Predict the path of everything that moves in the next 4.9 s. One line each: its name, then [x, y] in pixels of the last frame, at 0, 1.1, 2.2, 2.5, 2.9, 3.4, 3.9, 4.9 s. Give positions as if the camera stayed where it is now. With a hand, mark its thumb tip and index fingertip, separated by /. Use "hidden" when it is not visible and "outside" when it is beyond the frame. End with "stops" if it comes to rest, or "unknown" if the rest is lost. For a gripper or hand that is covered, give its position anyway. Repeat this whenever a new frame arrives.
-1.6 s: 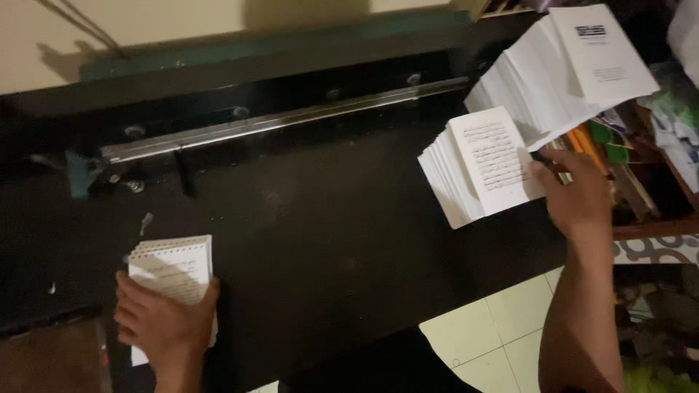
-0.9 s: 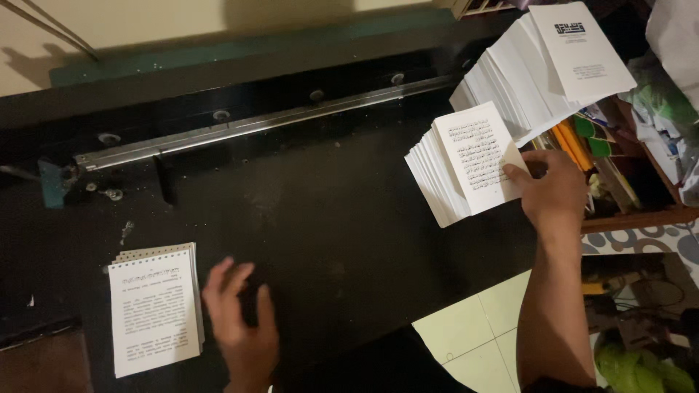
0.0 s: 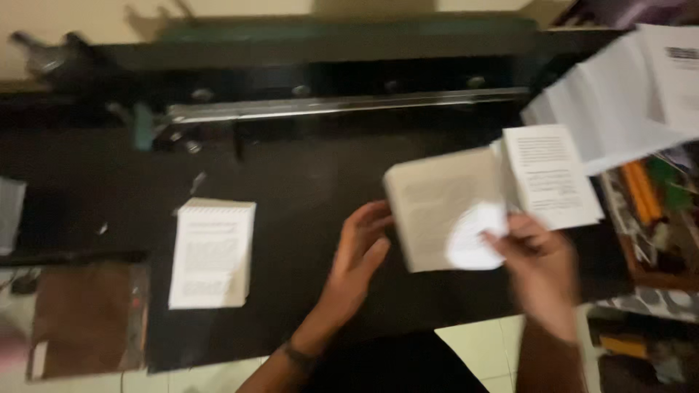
thin bundle of printed pages: [448, 211] [393, 259] [365, 271] [371, 262] [367, 264] [373, 256] [370, 251] [271, 142]
thin bundle of printed pages: hidden hidden hidden hidden [574, 172] [553, 175] stops
left hand: [382, 244]/[376, 206] [368, 257]/[366, 254] [354, 264]/[360, 234] [356, 263]/[363, 240] [349, 261]/[355, 242] [355, 266]/[348, 262] [345, 260]/[345, 257] [302, 262]/[305, 245]
right hand: [487, 238]/[499, 231] [378, 258]/[397, 251] [395, 277]/[375, 261] [404, 268]/[397, 241] [618, 174]/[626, 145] [374, 270]/[383, 249] [371, 263]/[370, 250] [284, 158]/[297, 132]

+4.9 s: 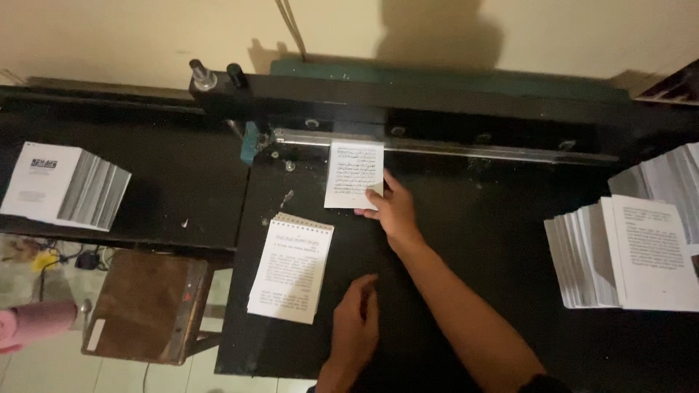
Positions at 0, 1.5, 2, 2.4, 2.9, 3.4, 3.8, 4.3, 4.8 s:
thin bundle of printed pages: [355, 175] [350, 270] [290, 255] [291, 250] [289, 266] stops
thin bundle of printed pages: [653, 251] [653, 251] [653, 251] [657, 255] [658, 247] [667, 245] [668, 245] outside [444, 275]
left hand: [373, 294]/[377, 278] [322, 277]/[322, 260] [334, 273]/[252, 239] [335, 269]/[258, 239] [393, 286]/[396, 272] [418, 306]/[424, 288] [419, 306]/[425, 288] [438, 313]/[448, 293] [418, 283]/[425, 264]
right hand: [367, 192]/[380, 169] [376, 348]/[370, 303] outside [684, 278]/outside [617, 268]/[646, 247] [634, 273]/[652, 252] [640, 275]/[655, 254] outside [475, 285]/[497, 241]

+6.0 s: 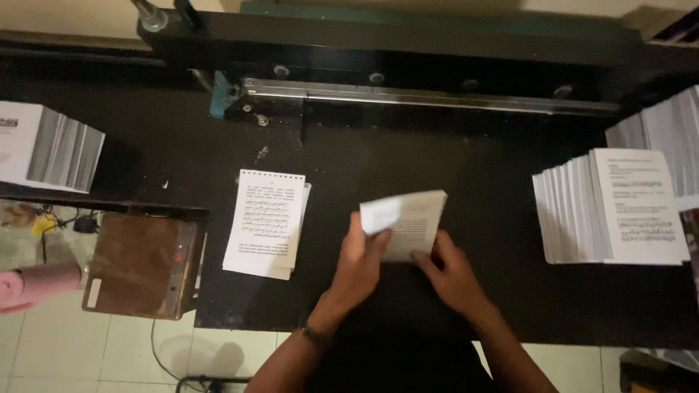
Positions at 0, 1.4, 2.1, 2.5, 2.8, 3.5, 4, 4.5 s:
thin bundle of printed pages: [404, 225] [334, 126] [342, 220] [265, 226] [276, 216] [264, 227] stops
thin bundle of printed pages: [641, 205] [641, 205] [641, 205] [641, 205] [641, 205] [656, 197] [434, 238] [447, 253]
left hand: [383, 234]/[382, 225] [361, 267]/[368, 255] [336, 233]/[332, 218] [255, 218]/[190, 198] [321, 231]/[226, 196] [353, 244]/[349, 219] [410, 249]/[412, 232] [432, 251]/[426, 247]
right hand: [418, 255]/[419, 238] [347, 144]/[358, 117] [342, 277]/[340, 252] [525, 241]/[523, 215] [687, 224]/outside [694, 224]/outside [453, 256]/[460, 245] [429, 252]/[452, 251]

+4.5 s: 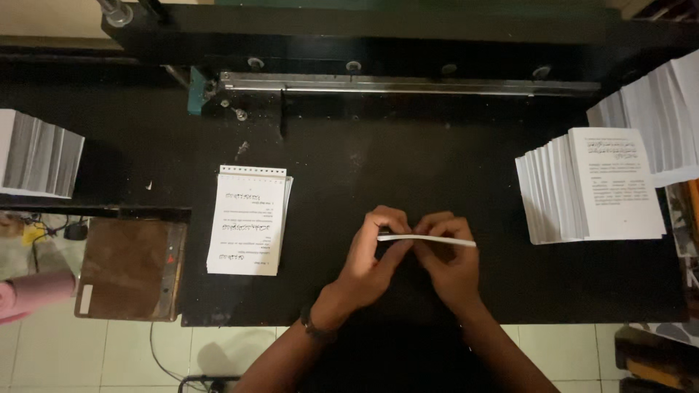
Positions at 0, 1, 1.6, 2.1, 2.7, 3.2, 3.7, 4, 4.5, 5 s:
thin bundle of printed pages: [427, 239] [330, 141] [315, 118] [314, 120] [318, 214] [241, 212] [244, 213] [243, 223] stops
thin bundle of printed pages: [618, 182] [618, 182] [618, 182] [618, 182] [618, 182] [618, 182] [618, 182] [616, 181] [616, 182] [496, 199]
left hand: [411, 238]/[404, 234] [336, 244]/[335, 225] [343, 249]/[346, 232] [338, 247]/[343, 234] [282, 227]/[285, 212] [288, 232]/[186, 202] [280, 221]/[188, 211] [330, 243]/[323, 224] [344, 246]/[347, 227] [409, 243]/[406, 205]
right hand: [411, 239]/[433, 237] [343, 159]/[357, 136] [323, 132]/[331, 110] [324, 134]/[340, 112] [324, 291]/[319, 241] [653, 192]/[660, 173] [642, 198]/[656, 194] [641, 196]/[657, 192] [636, 197]/[651, 193] [530, 224]/[568, 179]

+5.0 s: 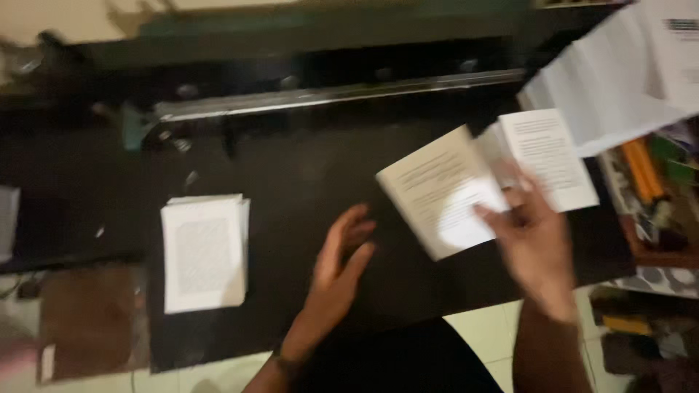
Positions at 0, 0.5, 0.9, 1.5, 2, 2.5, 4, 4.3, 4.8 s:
thin bundle of printed pages: [442, 192] [377, 234] [382, 241] [340, 233] [281, 153] [263, 134] [197, 252] stops
thin bundle of printed pages: [549, 156] [549, 156] [549, 156] [549, 156] [549, 156] [549, 156] [549, 156] [549, 156] [540, 141]
left hand: [369, 247]/[361, 210] [352, 243]/[346, 233] [360, 246]/[355, 240] [328, 241]/[323, 231] [298, 265]/[292, 243] [310, 271]/[310, 251] [177, 250]/[107, 245] [286, 253]/[271, 235] [322, 258]/[326, 243]
right hand: [477, 210]/[505, 163] [385, 245]/[397, 231] [370, 247]/[386, 241] [364, 257]/[370, 220] [298, 175]/[312, 143] [275, 149]/[294, 122] [468, 212]/[467, 190] [566, 164]/[588, 153] [519, 175]/[540, 158]

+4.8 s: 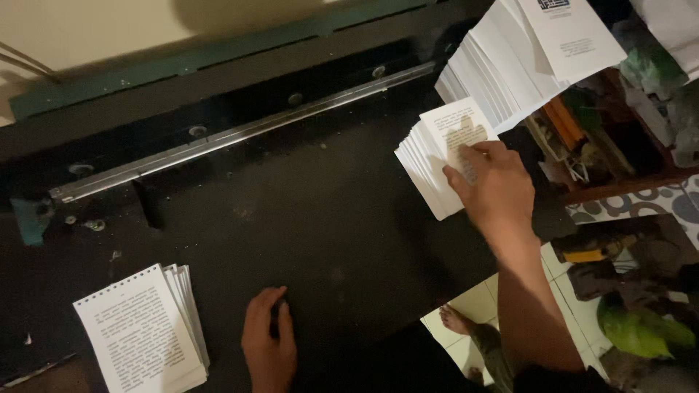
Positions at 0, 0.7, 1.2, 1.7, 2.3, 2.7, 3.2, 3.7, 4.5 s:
thin bundle of printed pages: [459, 136] [459, 144] [468, 151] [407, 161] [407, 160] [397, 150] [398, 147] [396, 126] [321, 264]
thick stack of printed pages: [434, 169] [434, 169] [440, 169] [382, 181] [375, 186] stops
left hand: [283, 305]/[283, 287] [306, 271]/[307, 249] [398, 175]/[401, 141] [335, 188]/[324, 157] [367, 245]/[371, 224] [365, 247]/[373, 229] [357, 246]/[365, 229] [345, 247]/[348, 220] [295, 284]/[285, 280]
right hand: [449, 171]/[464, 150] [482, 165]/[482, 147] [465, 208]/[483, 176] [461, 183]/[456, 165] [434, 171]/[452, 141] [378, 189]/[400, 159] [384, 187]/[401, 161] [431, 177]/[433, 164] [312, 274]/[329, 259]

